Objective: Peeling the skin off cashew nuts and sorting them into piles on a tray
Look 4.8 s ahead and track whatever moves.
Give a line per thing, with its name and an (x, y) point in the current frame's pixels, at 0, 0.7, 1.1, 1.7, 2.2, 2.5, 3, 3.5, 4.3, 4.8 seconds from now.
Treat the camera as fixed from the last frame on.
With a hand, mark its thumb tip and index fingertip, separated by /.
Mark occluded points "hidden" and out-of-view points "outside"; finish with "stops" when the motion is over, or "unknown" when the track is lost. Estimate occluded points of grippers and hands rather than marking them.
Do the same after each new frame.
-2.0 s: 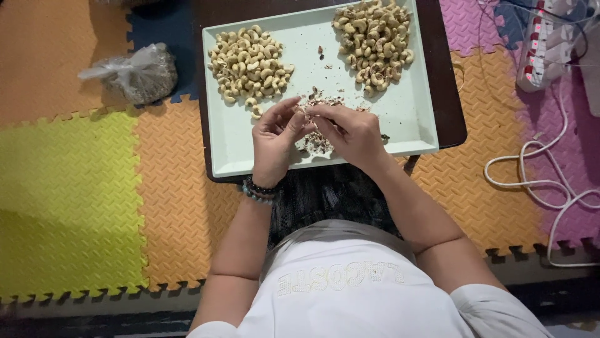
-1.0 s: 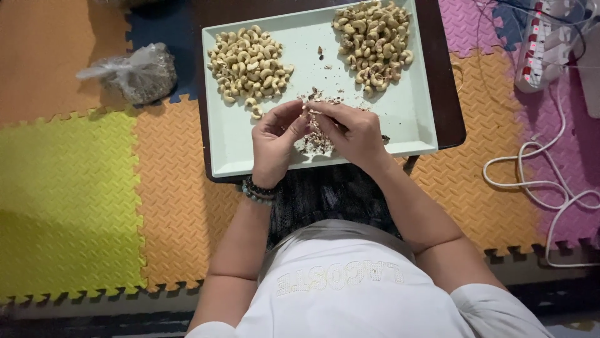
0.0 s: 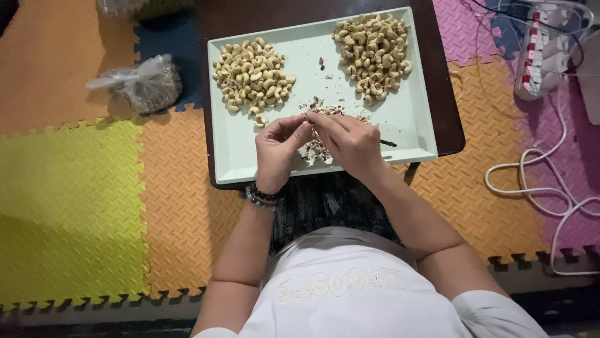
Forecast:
small black-handled knife: (386, 143) (385, 145) (386, 146) (385, 146) (384, 147) (385, 146) (385, 146) (385, 146) (402, 152) (409, 149)
cashew nut: (307, 119) (305, 119) (307, 120) (306, 119) (306, 119) (305, 120) (307, 121) (307, 123) (280, 104) hidden
left hand: (311, 126)/(305, 118) (302, 122)/(302, 119) (305, 124)/(304, 122) (303, 124)/(303, 120) (301, 122)/(302, 120) (302, 123)/(305, 121) (307, 130)/(299, 118) (310, 129)/(301, 118) (283, 108)/(277, 103) (314, 62)/(329, 61)
right hand: (320, 124)/(309, 116) (316, 122)/(309, 112) (318, 122)/(309, 114) (317, 124)/(310, 115) (320, 120)/(312, 114) (319, 120)/(311, 117) (317, 125)/(312, 121) (316, 125)/(310, 119) (336, 122)/(329, 115) (342, 129)/(334, 119)

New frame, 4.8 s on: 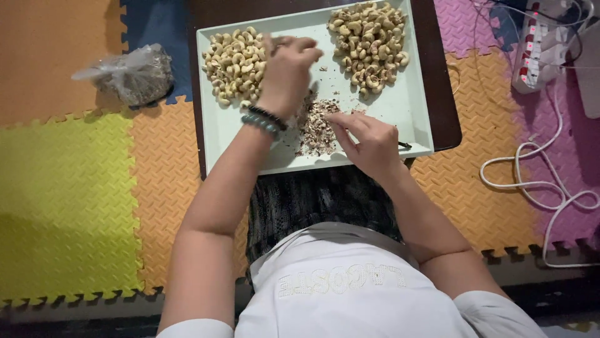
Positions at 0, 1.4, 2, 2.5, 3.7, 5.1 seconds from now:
small black-handled knife: (404, 145) (380, 140) stops
left hand: (309, 55)/(324, 54) (297, 116)/(297, 97) (294, 117)/(292, 110) (299, 121)/(298, 114) (302, 122)/(296, 101) (302, 122)/(300, 106)
right hand: (337, 124)/(329, 114) (314, 114)/(308, 96) (309, 118)/(302, 109) (316, 113)/(306, 107) (310, 120)/(303, 111) (312, 118)/(307, 114)

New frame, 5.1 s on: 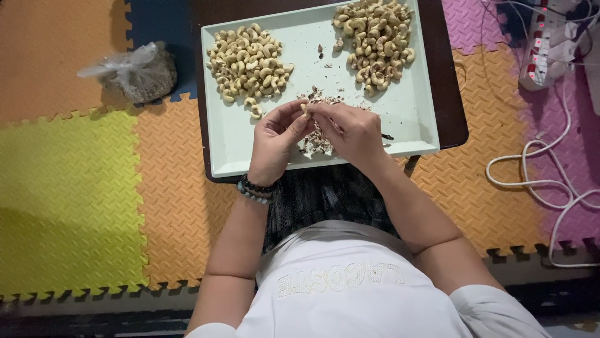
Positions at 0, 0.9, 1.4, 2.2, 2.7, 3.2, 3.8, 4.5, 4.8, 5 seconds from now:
cashew nut: (338, 44) (338, 44) (338, 44) (338, 44) (338, 44) (338, 44) (338, 44) (338, 44) (331, 61) (325, 72)
left hand: (306, 117)/(304, 101) (306, 115)/(302, 100) (310, 118)/(305, 103) (302, 109)/(305, 108) (296, 106)/(300, 99) (290, 107)/(300, 108) (291, 105)/(294, 116) (268, 63)/(262, 63) (335, 46)/(342, 43) (331, 48)/(341, 33)
right hand: (317, 113)/(311, 110) (314, 114)/(307, 104) (312, 115)/(305, 103) (320, 111)/(311, 100) (325, 106)/(315, 97) (318, 111)/(308, 103) (315, 115)/(306, 107) (326, 108)/(317, 100) (331, 103)/(326, 91) (337, 101)/(333, 86)

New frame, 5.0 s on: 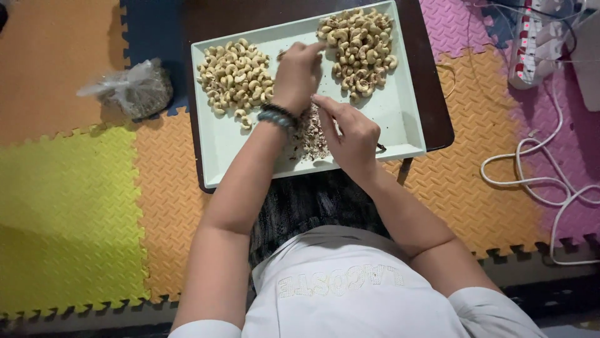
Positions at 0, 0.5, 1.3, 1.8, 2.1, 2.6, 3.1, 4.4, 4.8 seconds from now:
cashew nut: (309, 83) (299, 108) (295, 116) (291, 113) (291, 115) (293, 116) (293, 120) stops
left hand: (317, 59)/(327, 44) (292, 112)/(296, 98) (297, 121)/(295, 111) (289, 121)/(288, 104) (290, 123)/(290, 109) (292, 123)/(294, 115) (290, 120)/(297, 120) (292, 126)/(289, 109) (293, 127)/(292, 112)
right hand: (322, 110)/(318, 96) (310, 116)/(302, 105) (308, 120)/(297, 113) (306, 120)/(296, 106) (305, 123)/(296, 108) (304, 125)/(296, 113) (309, 121)/(295, 113) (301, 127)/(294, 118) (303, 127)/(297, 120)

